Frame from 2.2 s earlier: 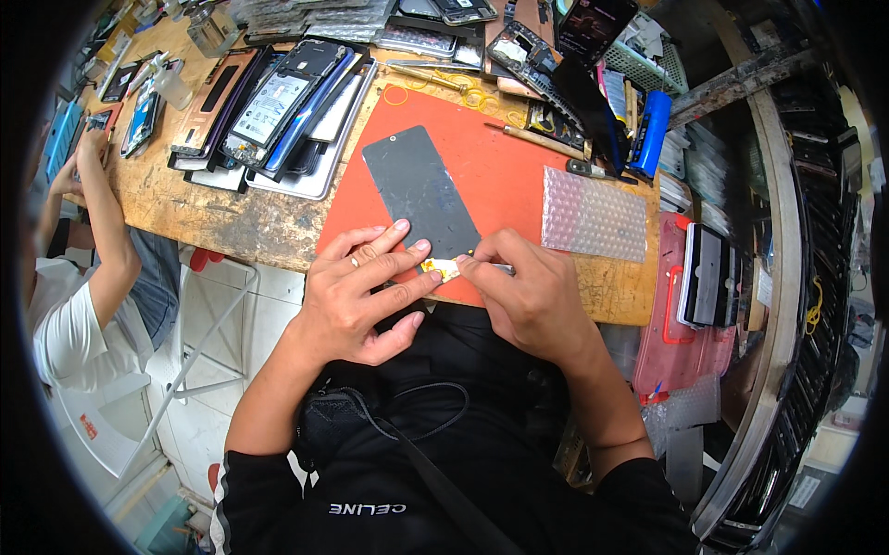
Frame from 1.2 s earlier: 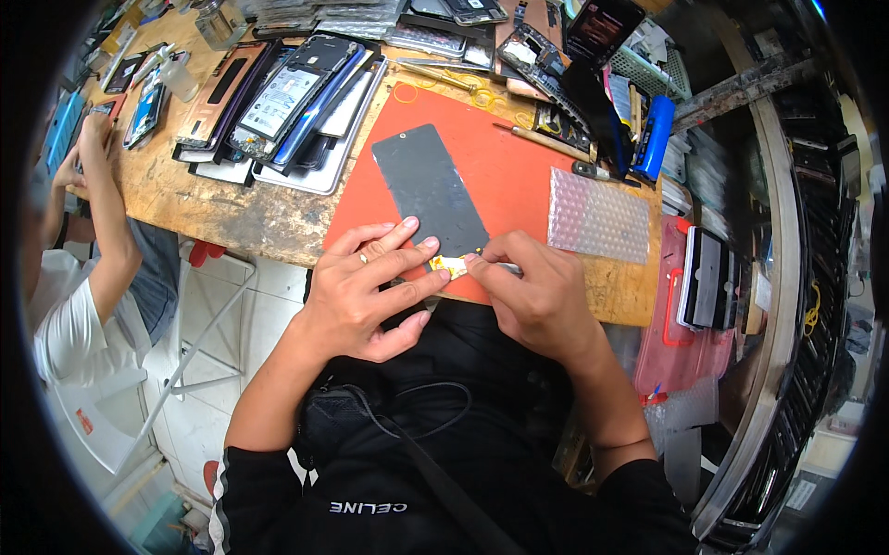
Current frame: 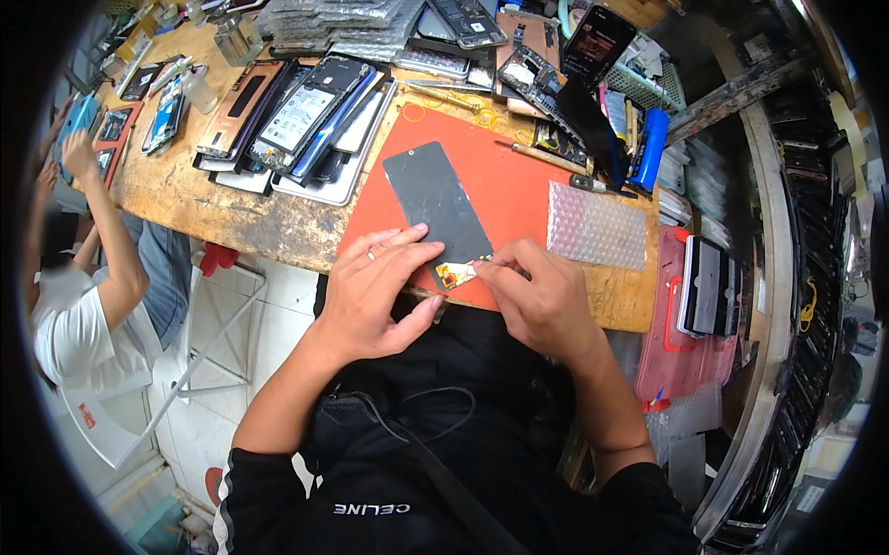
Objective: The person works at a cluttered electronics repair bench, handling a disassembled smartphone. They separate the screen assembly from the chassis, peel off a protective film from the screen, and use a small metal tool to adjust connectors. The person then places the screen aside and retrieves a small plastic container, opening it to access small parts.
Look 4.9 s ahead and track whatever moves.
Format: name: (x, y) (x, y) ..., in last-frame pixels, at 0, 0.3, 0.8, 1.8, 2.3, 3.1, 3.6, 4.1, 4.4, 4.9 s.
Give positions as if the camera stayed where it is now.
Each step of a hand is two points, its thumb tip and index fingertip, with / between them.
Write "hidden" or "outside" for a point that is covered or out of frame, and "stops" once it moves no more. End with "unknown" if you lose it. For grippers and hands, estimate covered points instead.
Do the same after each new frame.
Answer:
dark phone screen panel: (438, 211) (440, 210) (438, 202) (489, 211) (470, 259) (467, 244) (475, 245) (486, 257) stops
thin metal blade tool: (511, 272) (514, 281) (517, 257) (546, 207) (515, 250) (451, 280) (453, 280) (553, 224) (565, 234) (565, 234)
small yellow flex cable piece: (449, 276) (448, 275) (453, 265) (412, 242) (393, 231) (388, 243) (384, 252) (390, 279) (418, 296) (442, 319)
left hand: (432, 301)/(440, 253) (446, 294)/(442, 262) (439, 281)/(440, 273) (417, 111)/(415, 109) (389, 237)/(392, 219) (390, 247)/(393, 213) (371, 257)/(372, 236) (378, 295)/(387, 289) (402, 317)/(416, 313) (425, 339)/(437, 334)
right hand: (495, 284)/(484, 269) (496, 294)/(490, 280) (509, 267)/(510, 253) (510, 227)/(506, 198) (492, 253)/(489, 232) (447, 288)/(442, 260) (448, 289)/(444, 261) (532, 224)/(533, 198) (480, 278)/(483, 259) (453, 322)/(436, 319)

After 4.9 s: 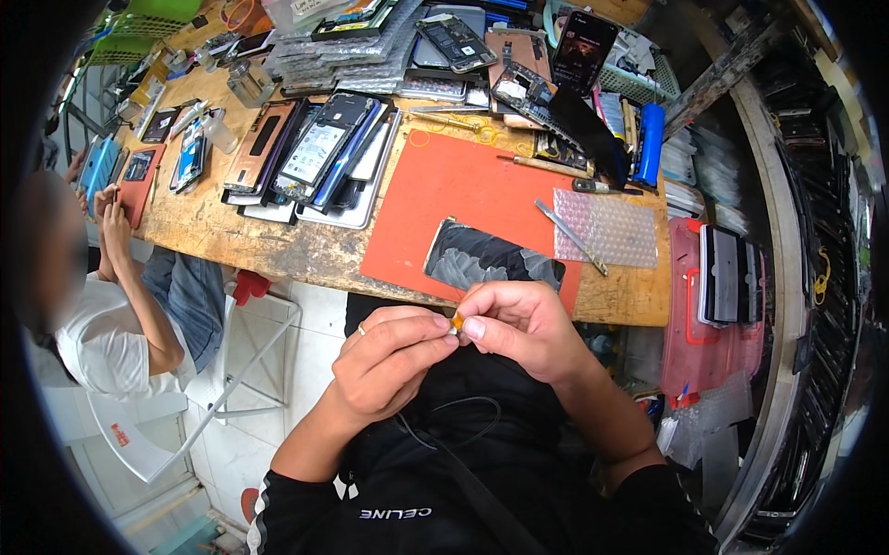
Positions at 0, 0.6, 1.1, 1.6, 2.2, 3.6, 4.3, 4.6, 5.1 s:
left hand: (444, 344)/(452, 337) (450, 348)/(459, 350) (455, 332)/(439, 266) (451, 329)/(440, 260) (447, 337)/(435, 256) (445, 340)/(426, 259) (450, 336)/(429, 260) (446, 335)/(421, 256) (444, 328)/(418, 256)
right hand: (466, 326)/(451, 324) (470, 328)/(459, 334) (461, 336)/(466, 335) (464, 338)/(468, 341) (457, 344)/(468, 340) (463, 336)/(455, 338) (463, 329)/(456, 335) (460, 332)/(451, 333) (458, 347)/(446, 341)

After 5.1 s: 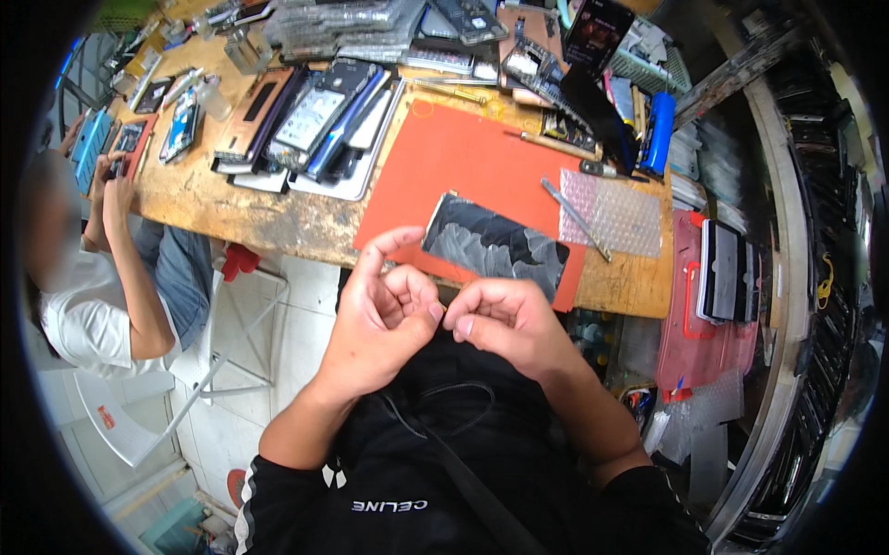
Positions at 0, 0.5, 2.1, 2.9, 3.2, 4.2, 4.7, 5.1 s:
dark phone screen panel: (496, 243) (496, 243) (193, 285) (311, 254) (411, 204) outside hidden hidden
small yellow flex cable piece: (455, 293) (458, 272) hidden (502, 203) stops
left hand: (441, 307)/(416, 230) (442, 259)/(437, 216) (175, 314)/(212, 259) (301, 282)/(325, 213) (408, 199)/(387, 144) (601, 208)/(660, 233) (597, 205)/(658, 230) (601, 198)/(656, 222)
right hand: (455, 328)/(442, 322) (478, 272)/(474, 274) (642, 216)/(643, 222) (532, 188)/(531, 183) (438, 255)/(445, 234) outside (459, 538)/(456, 536) outside

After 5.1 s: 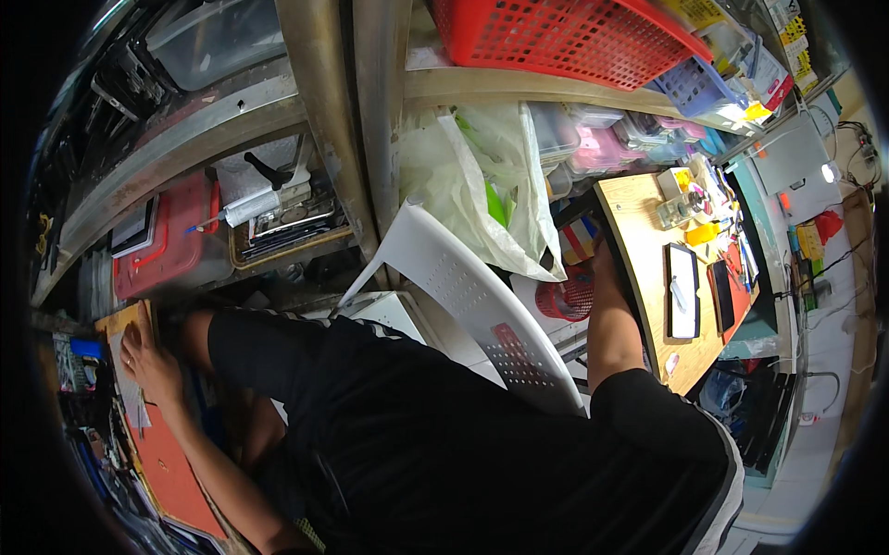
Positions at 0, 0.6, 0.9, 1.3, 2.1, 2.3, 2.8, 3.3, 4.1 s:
left hand: (148, 353)/(135, 305) (151, 356)/(135, 309) (171, 340)/(150, 295) (193, 327)/(162, 307) (173, 447)/(174, 454) (170, 457)/(173, 461) (411, 553)/(414, 550) (413, 529)/(413, 522) (341, 529)/(341, 524)
right hand: (595, 239)/(590, 238) (520, 277)/(514, 266) (612, 191)/(608, 188) (223, 344)/(216, 328) (193, 382)/(187, 373) (154, 429)/(148, 425) unknown

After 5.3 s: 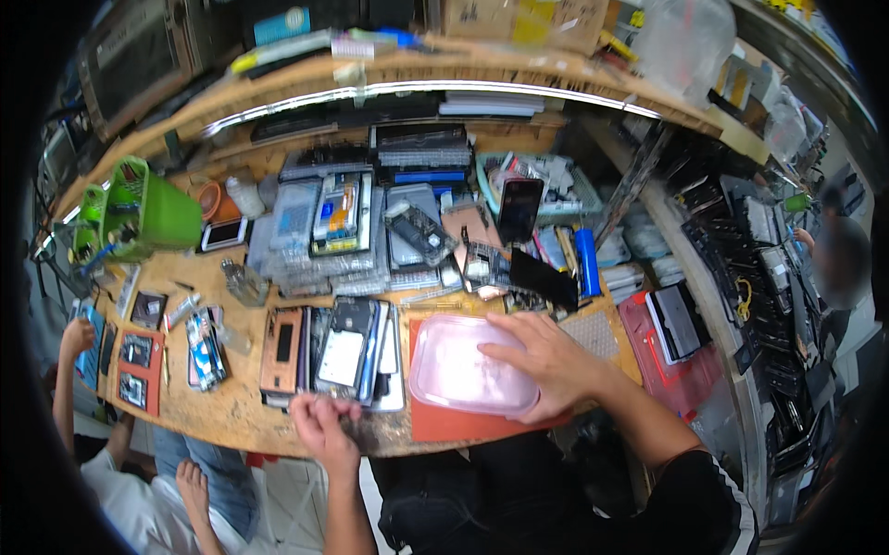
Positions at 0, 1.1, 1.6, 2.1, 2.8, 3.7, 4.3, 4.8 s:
plastic container with pink lid: (474, 365) (462, 376) (477, 383) (476, 386) (476, 385) (471, 382) (465, 381) (484, 363)
strip of clear tape: hidden (540, 365) (540, 365) (540, 365) (540, 365) (533, 377) (531, 412) (583, 418)
left hand: (319, 398)/(318, 398) (430, 316)/(420, 315) (449, 320)/(442, 321) (447, 325)/(442, 323) (449, 319)/(439, 317) (451, 313)/(443, 315) (449, 309)/(442, 311) (428, 369)/(424, 365)
right hand: (514, 415)/(483, 343) (507, 387)/(523, 342) (511, 391)/(520, 356) (515, 392)/(522, 366) (524, 385)/(540, 354) (519, 388)/(529, 376) (534, 436)/(535, 410) (575, 428)/(571, 417)

